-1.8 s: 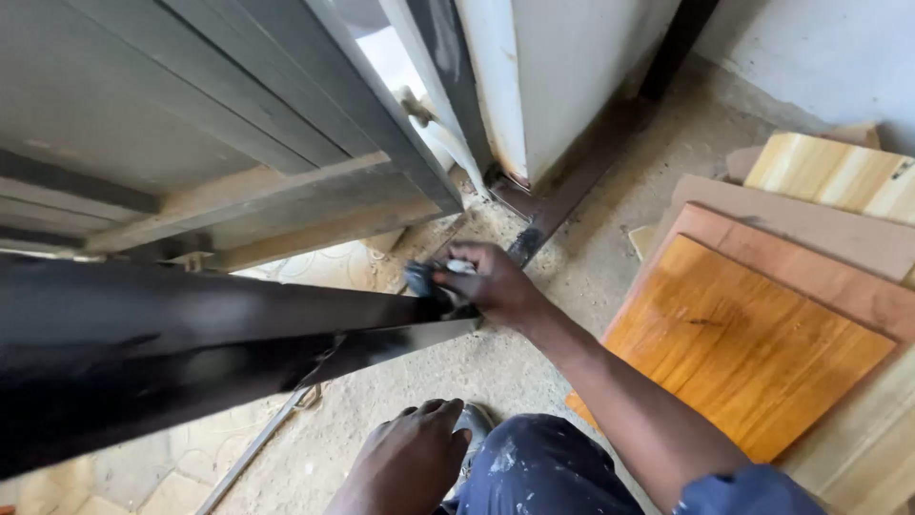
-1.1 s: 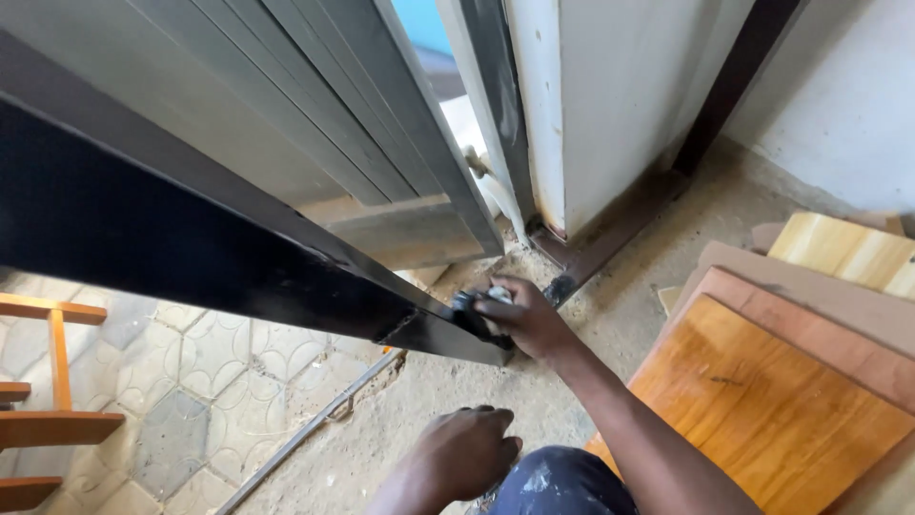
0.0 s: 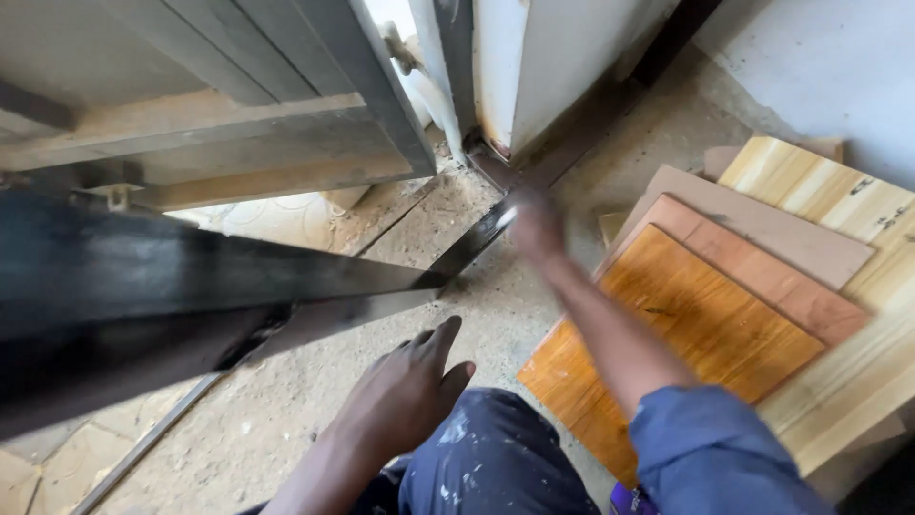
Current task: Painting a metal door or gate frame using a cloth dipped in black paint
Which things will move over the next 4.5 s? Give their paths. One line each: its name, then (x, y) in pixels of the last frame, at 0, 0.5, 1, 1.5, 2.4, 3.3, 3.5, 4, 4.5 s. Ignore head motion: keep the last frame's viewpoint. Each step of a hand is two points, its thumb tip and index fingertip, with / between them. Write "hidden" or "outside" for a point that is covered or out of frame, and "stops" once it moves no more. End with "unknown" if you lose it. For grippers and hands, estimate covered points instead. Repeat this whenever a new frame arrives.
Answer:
paint-soaked white cloth: (508, 215) (447, 264) (472, 238) (469, 275) (450, 284) (693, 468) (700, 467) (745, 451) (735, 474)
purple can of black paint: (626, 501) (626, 501) (626, 501) (626, 501) (626, 501) (626, 501) (626, 501) (630, 433) (613, 468)
left hand: (468, 368)/(448, 321) (474, 364)/(458, 317) (445, 369)/(431, 348) (449, 363)/(437, 340) (494, 333)/(484, 312) (629, 360)/(619, 361) (612, 367)/(612, 370) (629, 349)/(621, 352) (643, 353)/(633, 352)
right hand: (524, 217)/(508, 205) (427, 303)/(452, 258) (479, 233)/(466, 237) (481, 271)/(481, 263) (452, 286)/(451, 278) (699, 464)/(693, 466) (710, 459)/(701, 456) (764, 445)/(761, 447) (742, 464)/(739, 467)

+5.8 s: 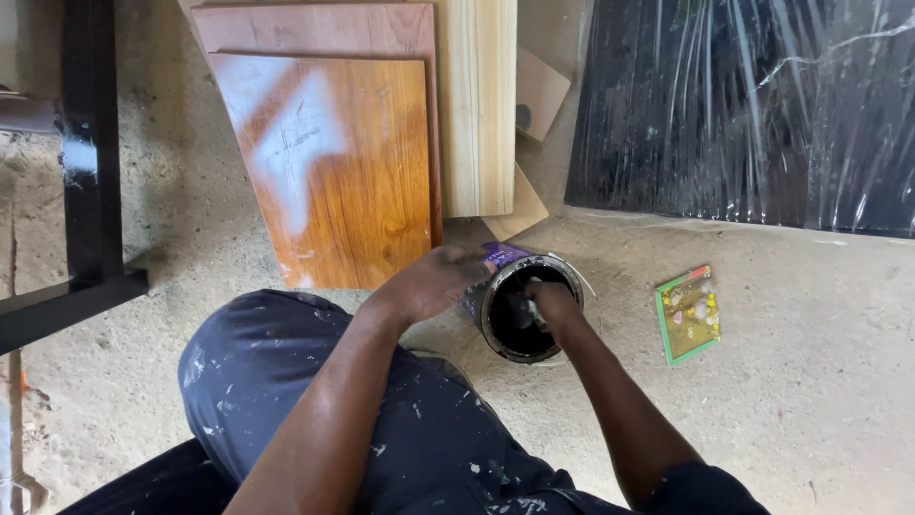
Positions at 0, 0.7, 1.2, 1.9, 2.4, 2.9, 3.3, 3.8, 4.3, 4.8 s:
paint-soaked white cloth: (528, 308) (515, 316) (519, 353) (458, 341) (25, 299) outside outside outside outside (38, 269)
left hand: (477, 270)/(477, 250) (475, 265)/(473, 245) (470, 322)/(471, 308) (210, 339)/(237, 322) (18, 472)/(45, 440) (0, 459)/(23, 431) (1, 454)/(39, 423) (33, 451)/(63, 426) (41, 446)/(63, 421) (27, 453)/(46, 427)
right hand: (524, 286)/(529, 291) (514, 300)/(509, 308) (512, 338)/(509, 342) (473, 331)/(440, 314) (21, 299)/(19, 277) outside outside (36, 267)/(52, 267) (15, 309)/(23, 304) (3, 277)/(26, 278)

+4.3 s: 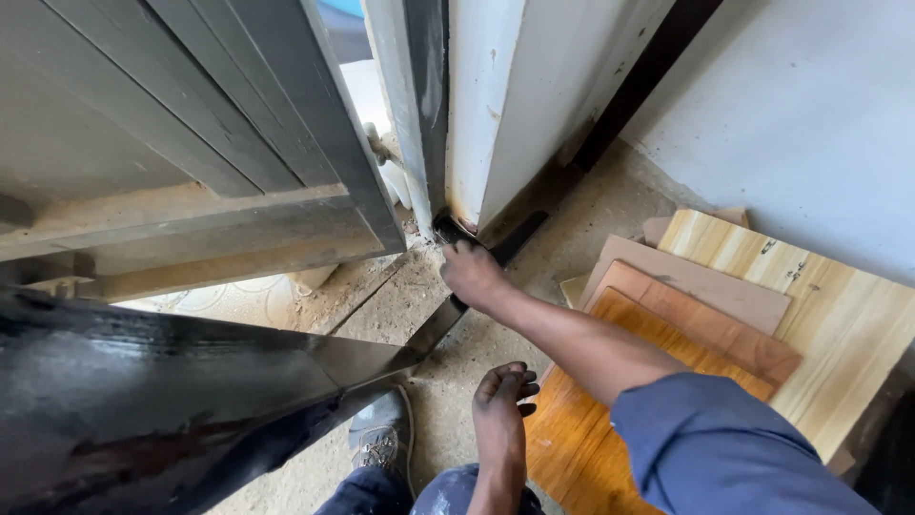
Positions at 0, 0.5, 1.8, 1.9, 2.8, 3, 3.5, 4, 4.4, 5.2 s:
paint-soaked white cloth: (455, 245) (464, 258) (472, 291) (512, 254) (536, 212) (493, 254) (559, 187) (573, 176) (505, 320) (581, 215)
left hand: (511, 376)/(527, 369) (505, 375)/(522, 367) (517, 381)/(533, 376) (515, 379)/(530, 374) (490, 372)/(482, 363) (493, 373)/(485, 363) (500, 364)/(494, 355) (476, 370)/(479, 359) (511, 335)/(508, 324) (542, 353)/(542, 342)
right hand: (462, 277)/(462, 275) (447, 252)/(452, 259) (479, 296)/(471, 296) (520, 254)/(527, 271) (540, 221)/(535, 217) (518, 273)/(485, 258) (561, 187)/(556, 203) (570, 187)/(568, 191) (506, 328)/(506, 315) (581, 223)/(585, 205)

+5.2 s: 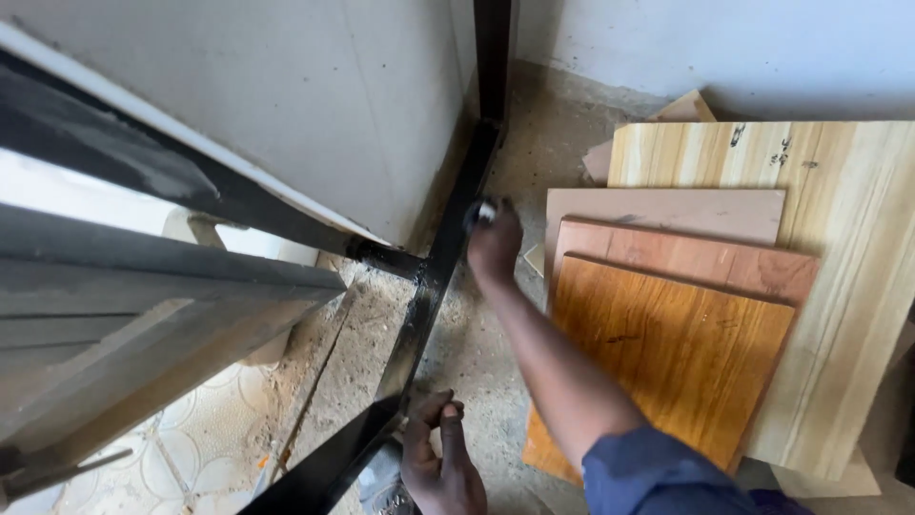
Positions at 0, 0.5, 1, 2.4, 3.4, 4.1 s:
paint-soaked white cloth: (480, 215) (483, 189) hidden (702, 452) (765, 454) outside
purple can of black paint: (779, 505) (779, 505) (779, 505) (779, 505) (779, 505) outside
left hand: (451, 416)/(451, 399) (452, 402)/(454, 392) (450, 394)/(450, 375) (611, 387)/(617, 373) (656, 358)/(645, 354) outside
right hand: (483, 224)/(482, 202) (492, 186)/(493, 185) (447, 365)/(459, 372) (714, 426)/(704, 425) (760, 446)/(748, 454) outside

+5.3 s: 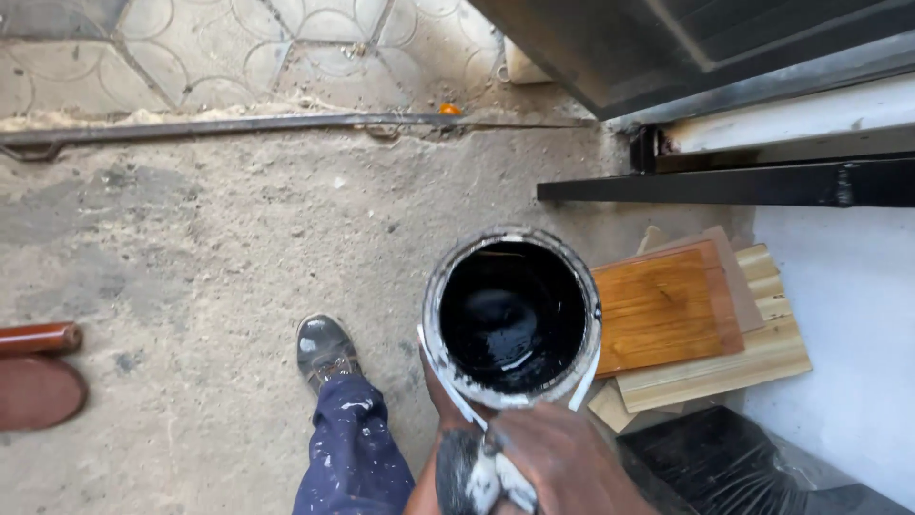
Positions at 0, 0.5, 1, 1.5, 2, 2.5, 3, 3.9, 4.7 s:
paint-soaked white cloth: (479, 469) (484, 470) (514, 356) (448, 271) (487, 282) (473, 258) (475, 259) (480, 276) (497, 283)
purple can of black paint: (512, 318) (525, 332) (477, 303) (445, 260) (456, 262) stops
left hand: (425, 333)/(458, 313) (439, 367)/(469, 353) (428, 360)/(451, 347) (366, 332)/(396, 325) (415, 322)/(438, 316) (429, 313)/(451, 307) (429, 312)/(451, 307) (425, 312)/(447, 307) (412, 281)/(433, 274)
right hand: (495, 478)/(487, 446) (503, 508)/(482, 449) (515, 375)/(509, 369) (444, 293)/(443, 284) (489, 297)/(496, 276) (477, 259)/(477, 256) (476, 259)/(478, 259) (490, 264)/(487, 268) (496, 270)/(495, 275)

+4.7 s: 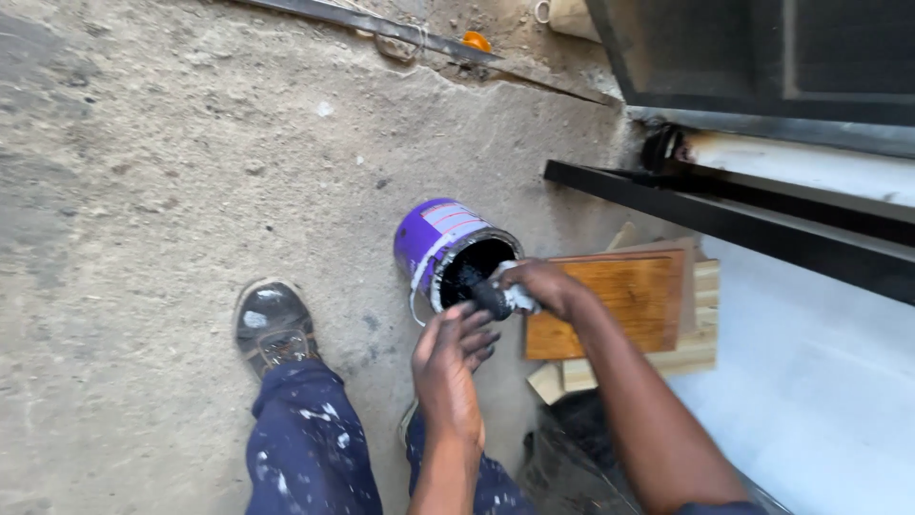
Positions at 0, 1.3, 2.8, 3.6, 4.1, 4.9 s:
paint-soaked white cloth: (500, 293) (529, 178) (652, 213) outside (581, 270) (447, 247)
left hand: (450, 313)/(467, 301) (552, 255)/(563, 241) (608, 255)/(615, 250) (677, 277)/(678, 270) (479, 263)/(484, 251) (411, 305)/(399, 294)
right hand: (503, 280)/(498, 282) (536, 179)/(535, 186) (668, 216)/(657, 212) outside (579, 273)/(594, 249) (453, 246)/(459, 251)

